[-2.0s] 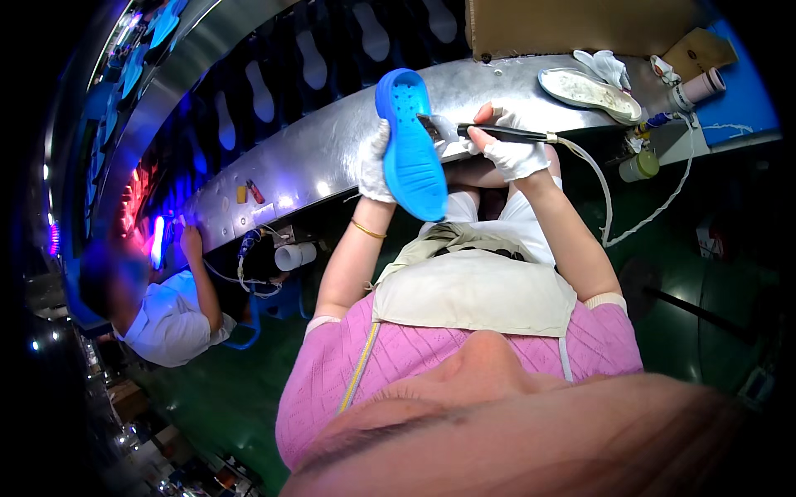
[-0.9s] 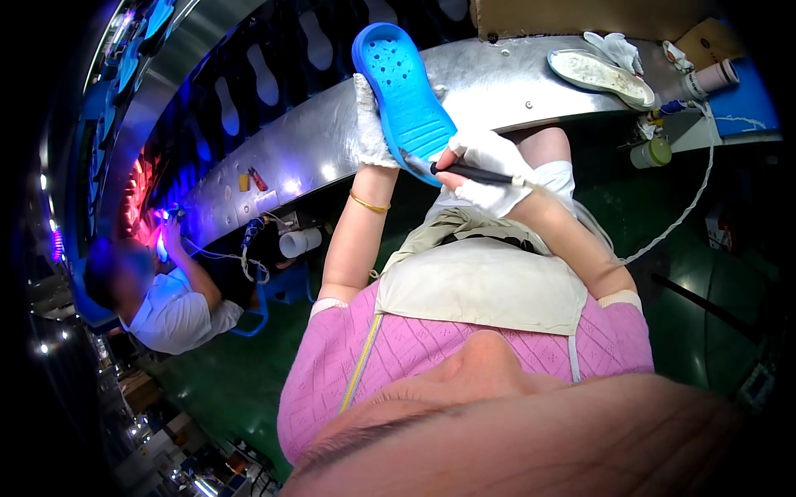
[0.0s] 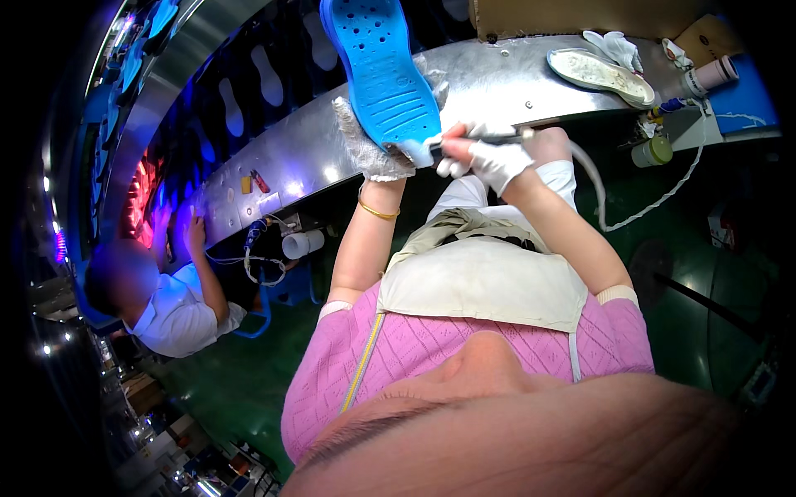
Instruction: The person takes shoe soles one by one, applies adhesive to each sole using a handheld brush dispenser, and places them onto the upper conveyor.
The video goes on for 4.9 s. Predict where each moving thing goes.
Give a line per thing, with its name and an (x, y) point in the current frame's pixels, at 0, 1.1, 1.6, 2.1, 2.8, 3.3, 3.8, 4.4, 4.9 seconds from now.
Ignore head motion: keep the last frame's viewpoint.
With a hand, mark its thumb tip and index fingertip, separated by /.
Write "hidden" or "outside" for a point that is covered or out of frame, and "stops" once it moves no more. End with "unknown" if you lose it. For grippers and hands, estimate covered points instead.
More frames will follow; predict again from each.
black-handled glue brush: (455, 143) (455, 153) (466, 134) (483, 114) (479, 106) (496, 113) (508, 115) (495, 104) (507, 100)
blue shoe sole: (383, 72) (406, 62) (433, 80) (438, 90) (420, 102) (403, 94) (322, 14) outside hidden
blue shoe sole: hidden hidden hidden hidden hidden hidden hidden (119, 68) (153, 20)
left hand: (332, 105)/(391, 61) (342, 66)/(393, 60) (376, 60)/(411, 70) (405, 63)/(436, 79) (372, 92)/(424, 88) (354, 92)/(408, 80) (244, 22)/outside outside (87, 85)/(101, 66)
right hand: (446, 148)/(443, 146) (447, 166)/(440, 158) (450, 156)/(447, 144) (468, 135)/(467, 122) (462, 118)/(468, 102) (485, 114)/(483, 107) (485, 131)/(494, 122) (483, 114)/(487, 103) (487, 110)/(495, 97)

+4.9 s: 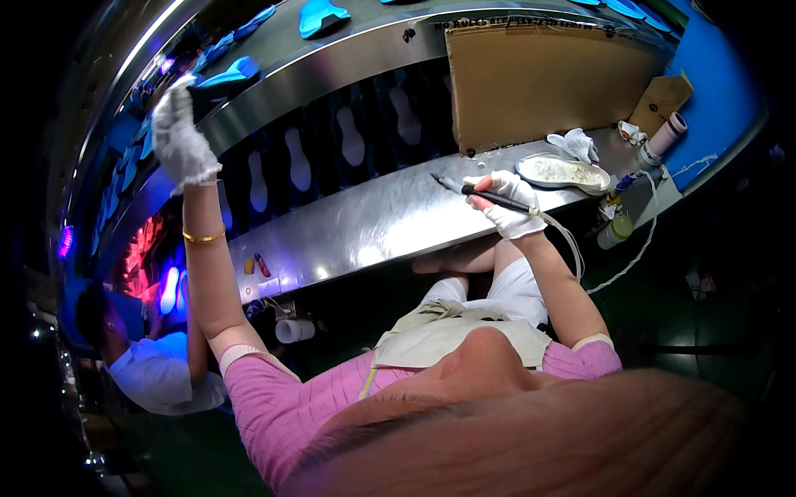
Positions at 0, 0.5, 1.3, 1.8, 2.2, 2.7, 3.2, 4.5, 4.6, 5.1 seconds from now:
black-handled glue brush: (483, 194) (480, 211) (442, 217) (437, 270) (454, 252) (439, 253) (448, 230) (458, 214) (464, 204) (482, 205)
blue shoe sole: (226, 77) (375, 280) (418, 252) (408, 258) (414, 240) (363, 200) (361, 186) (397, 190) (377, 171) (429, 240)
left hand: (170, 98)/(180, 91) (318, 179)/(359, 197) (365, 210)/(408, 197) (361, 214)/(417, 202) (379, 235)/(426, 230) (328, 217)/(389, 175) (319, 221)/(384, 166) (384, 163)/(401, 171) (348, 164)/(375, 157) (405, 217)/(438, 208)
right hand: (468, 203)/(474, 192) (467, 216)/(475, 202) (428, 227)/(431, 211) (430, 269)/(432, 262) (448, 258)/(448, 252) (431, 258)/(431, 250) (441, 238)/(441, 231) (454, 226)/(453, 218) (456, 217)/(459, 206) (466, 210)/(473, 198)

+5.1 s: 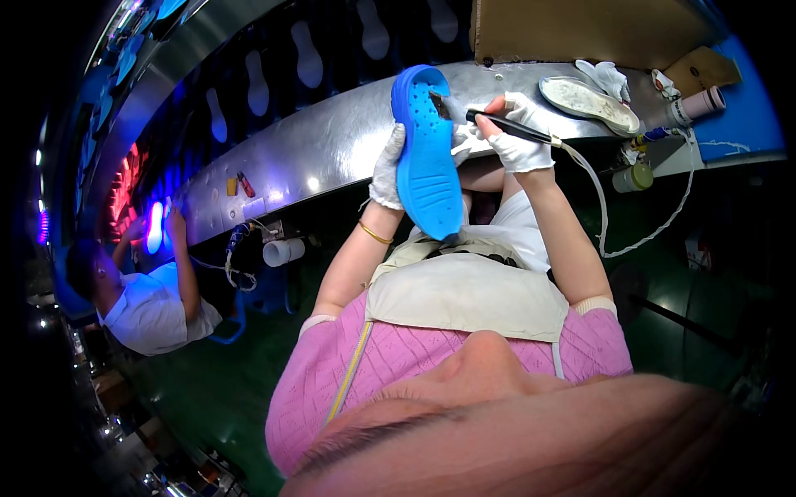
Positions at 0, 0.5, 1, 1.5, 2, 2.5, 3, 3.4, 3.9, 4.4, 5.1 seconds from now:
black-handled glue brush: (495, 122) (459, 148) (461, 164) (480, 135) (444, 181) (450, 171) (444, 164) (455, 150) (470, 132) (485, 126) (507, 121)
blue shoe sole: (425, 154) (424, 142) (404, 124) (416, 104) (390, 82) (384, 79) (415, 76) (423, 79) (448, 96) (449, 98) (433, 111)
left hand: (398, 124)/(440, 117) (381, 118)/(425, 108) (352, 105)/(400, 90) (352, 116)/(418, 94) (331, 110)/(395, 69) (325, 94)/(386, 61) (351, 69)/(403, 69) (367, 58)/(409, 67) (418, 65)/(438, 87) (411, 74)/(446, 87) (381, 102)/(432, 106)
right hand: (475, 125)/(486, 112) (446, 152)/(451, 138) (443, 180)/(443, 168) (464, 142)/(467, 132) (430, 186)/(433, 173) (440, 180)/(439, 172) (442, 174)/(438, 163) (446, 171)/(445, 161) (464, 148)/(462, 139) (476, 140)/(477, 131) (486, 139)/(492, 123)

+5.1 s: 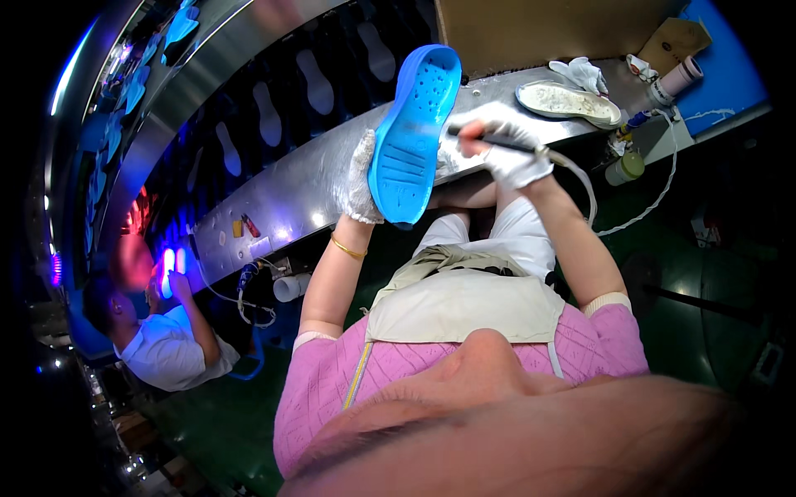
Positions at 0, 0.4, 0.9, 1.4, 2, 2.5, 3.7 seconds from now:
black-handled glue brush: (478, 135) (474, 155) (478, 161) (473, 147) (470, 161) (488, 162) (415, 186)
blue shoe sole: (412, 137) (393, 133) (318, 82) (200, 2) hidden hidden hidden
blue shoe sole: hidden hidden (171, 38) (171, 38) (162, 53) (348, 246) (385, 209)
left hand: (363, 135)/(411, 132) (349, 137)/(399, 128) (254, 92)/(332, 58) outside (149, 77)/(137, 77) (275, 151)/(328, 151) (326, 176)/(373, 150)
right hand: (461, 156)/(464, 140) (472, 161)/(464, 158) (472, 174)/(469, 169) (471, 159)/(471, 151) (461, 168)/(462, 157) (470, 165)/(476, 152) (407, 199)/(405, 189)

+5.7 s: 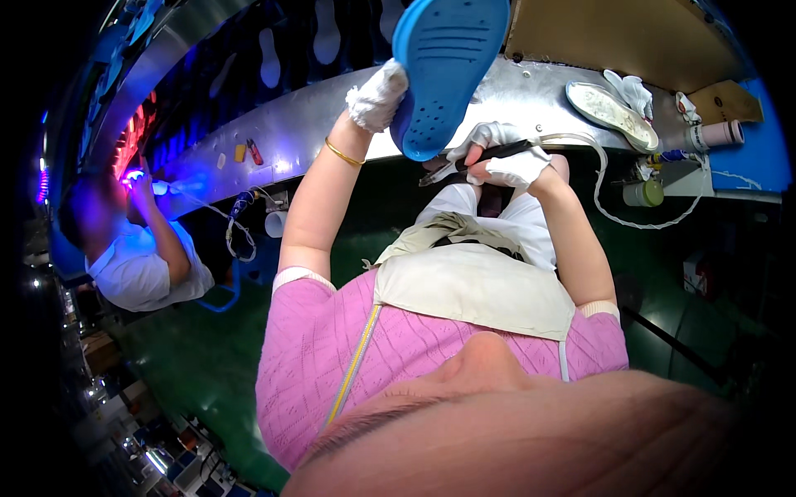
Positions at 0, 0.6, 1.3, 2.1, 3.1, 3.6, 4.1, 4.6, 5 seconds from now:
black-handled glue brush: (480, 157) (480, 145) (508, 126) (480, 152) (493, 151) (464, 157) (475, 152) (468, 148) (478, 146)
blue shoe sole: (445, 68) (435, 91) (391, 121) (445, 128) (440, 81) (412, 62) (413, 61) (440, 60) (462, 77)
left hand: (400, 65)/(453, 63) (444, 48)/(451, 73) (367, 71)/(428, 88) (398, 92)/(449, 89) (379, 91)/(446, 78) (360, 81)/(435, 48) (347, 65)/(426, 36) (377, 44)/(431, 49) (422, 38)/(464, 63)
right hand: (473, 170)/(471, 162) (474, 152)/(472, 143) (492, 133)/(502, 119) (460, 155)/(466, 139) (478, 160)/(480, 150) (452, 160)/(451, 152) (461, 158)/(460, 153) (461, 159)/(464, 146) (468, 164)/(467, 151)

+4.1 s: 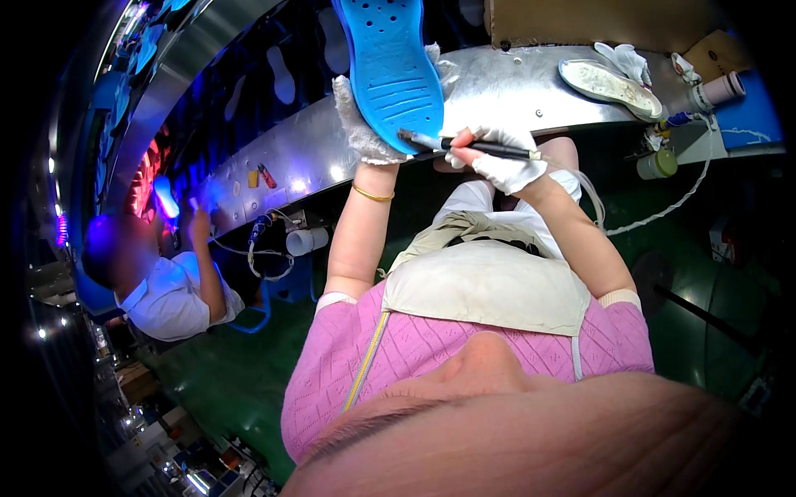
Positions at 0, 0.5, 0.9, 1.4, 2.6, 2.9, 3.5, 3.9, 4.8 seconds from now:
black-handled glue brush: (470, 147) (461, 144) (471, 140) (480, 115) (478, 95) (490, 76) (502, 119) (509, 140) (515, 117)
blue shoe sole: (392, 68) (420, 63) (444, 75) (455, 91) (427, 92) (435, 112) (422, 98) (364, 35) hidden
blue shoe sole: hidden hidden hidden hidden hidden hidden hidden (129, 41) (154, 25)
left hand: (329, 84)/(401, 41) (357, 58)/(410, 54) (397, 45)/(443, 61) (419, 64)/(438, 78) (371, 97)/(431, 84) (387, 108)/(451, 103) (373, 100)/(430, 93) (295, 39)/(384, 20) outside
right hand: (457, 155)/(456, 150) (457, 156)/(456, 142) (465, 160)/(462, 147) (475, 133)/(474, 122) (460, 104)/(462, 94) (479, 84)/(483, 73) (495, 129)/(485, 117) (504, 161)/(498, 147) (507, 129)/(505, 122)

